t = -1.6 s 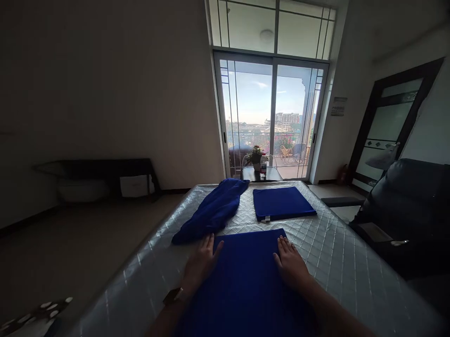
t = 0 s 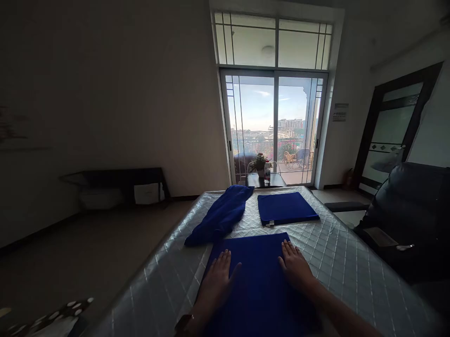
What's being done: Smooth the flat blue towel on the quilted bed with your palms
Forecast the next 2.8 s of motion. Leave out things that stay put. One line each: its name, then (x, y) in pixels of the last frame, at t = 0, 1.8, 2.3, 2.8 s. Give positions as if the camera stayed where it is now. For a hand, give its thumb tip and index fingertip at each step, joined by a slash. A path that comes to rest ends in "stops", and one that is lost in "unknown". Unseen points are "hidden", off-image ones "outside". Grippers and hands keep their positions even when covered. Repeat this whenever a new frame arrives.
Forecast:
right hand: (280, 257)/(282, 243) (281, 277)/(282, 259) stops

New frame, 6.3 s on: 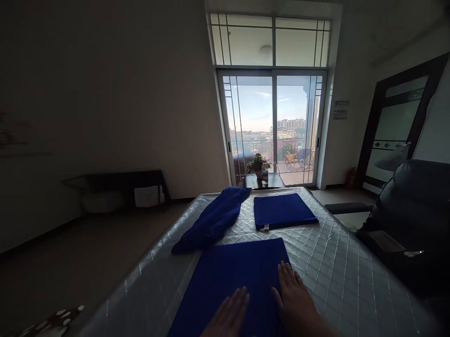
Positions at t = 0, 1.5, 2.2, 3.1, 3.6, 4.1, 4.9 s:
left hand: (255, 333)/(258, 296) (223, 280)/(217, 262) (224, 279)/(216, 262) (264, 254)/(258, 244) (251, 251)/(247, 241) (222, 255)/(216, 245) (221, 255)/(214, 245)
right hand: (271, 288)/(278, 267) (272, 287)/(276, 267) (267, 254)/(272, 240) stops

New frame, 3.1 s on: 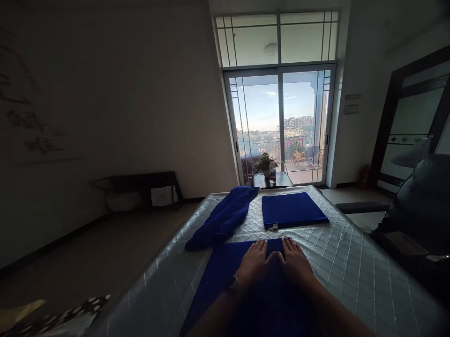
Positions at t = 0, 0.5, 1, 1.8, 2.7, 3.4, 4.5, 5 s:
left hand: (274, 253)/(267, 242) (260, 249)/(257, 239) (232, 252)/(226, 242) (231, 252)/(225, 242) (233, 251)/(226, 241) (270, 251)/(271, 240) (234, 253)/(229, 242) (234, 254)/(229, 242)
right hand: (280, 253)/(283, 240) (280, 251)/(283, 239) (279, 252)/(283, 239) (279, 252)/(282, 238) (280, 249)/(282, 237) (282, 248)/(283, 237) (282, 248)/(282, 236) (281, 266)/(285, 250)

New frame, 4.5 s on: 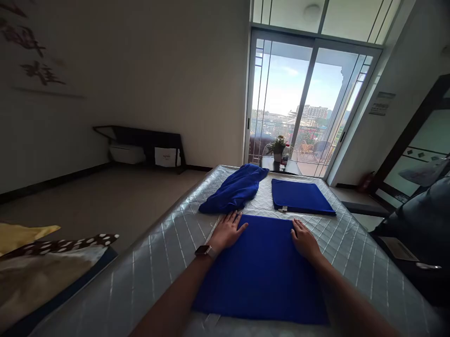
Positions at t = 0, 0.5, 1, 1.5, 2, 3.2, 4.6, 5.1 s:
left hand: (247, 225)/(241, 214) (246, 225)/(241, 214) (258, 228)/(254, 218) (293, 248)/(287, 232) (251, 238)/(247, 223) (242, 236)/(235, 222) (245, 245)/(242, 229) (249, 245)/(242, 228)
right hand: (292, 230)/(292, 220) (291, 244)/(295, 232) (293, 244)/(296, 232) (295, 246)/(296, 233) (293, 245)/(296, 233) (291, 252)/(296, 239) stops

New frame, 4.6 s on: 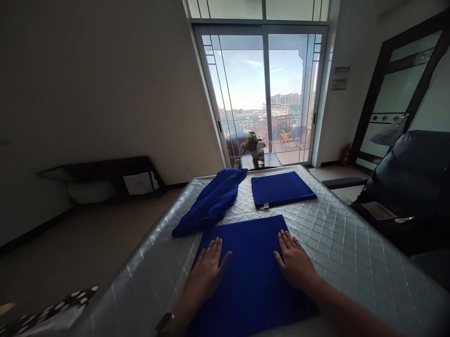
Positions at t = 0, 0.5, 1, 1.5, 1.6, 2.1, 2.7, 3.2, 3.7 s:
left hand: (228, 258)/(223, 241) (230, 257)/(222, 240) (228, 258)/(222, 242) (231, 256)/(225, 239) (253, 268)/(250, 245) (263, 282)/(262, 256) (230, 288)/(226, 263) (230, 288)/(225, 263) (229, 287)/(231, 263)
right hand: (275, 251)/(279, 234) (274, 252)/(279, 234) (278, 269)/(281, 247) (279, 273)/(284, 250) (279, 274)/(283, 250) (281, 274)/(284, 251) (280, 274)/(284, 251) (286, 294)/(285, 269) (289, 297)/(286, 272)

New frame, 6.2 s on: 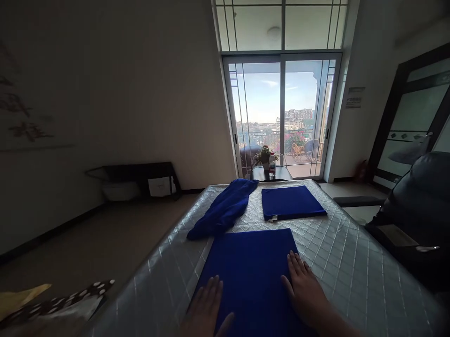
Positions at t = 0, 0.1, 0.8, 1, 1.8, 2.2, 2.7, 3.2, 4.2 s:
right hand: (282, 275)/(288, 256) (283, 275)/(287, 256) (286, 276)/(288, 256) (284, 275)/(287, 257) (279, 247)/(281, 233) (280, 243)/(283, 231) stops

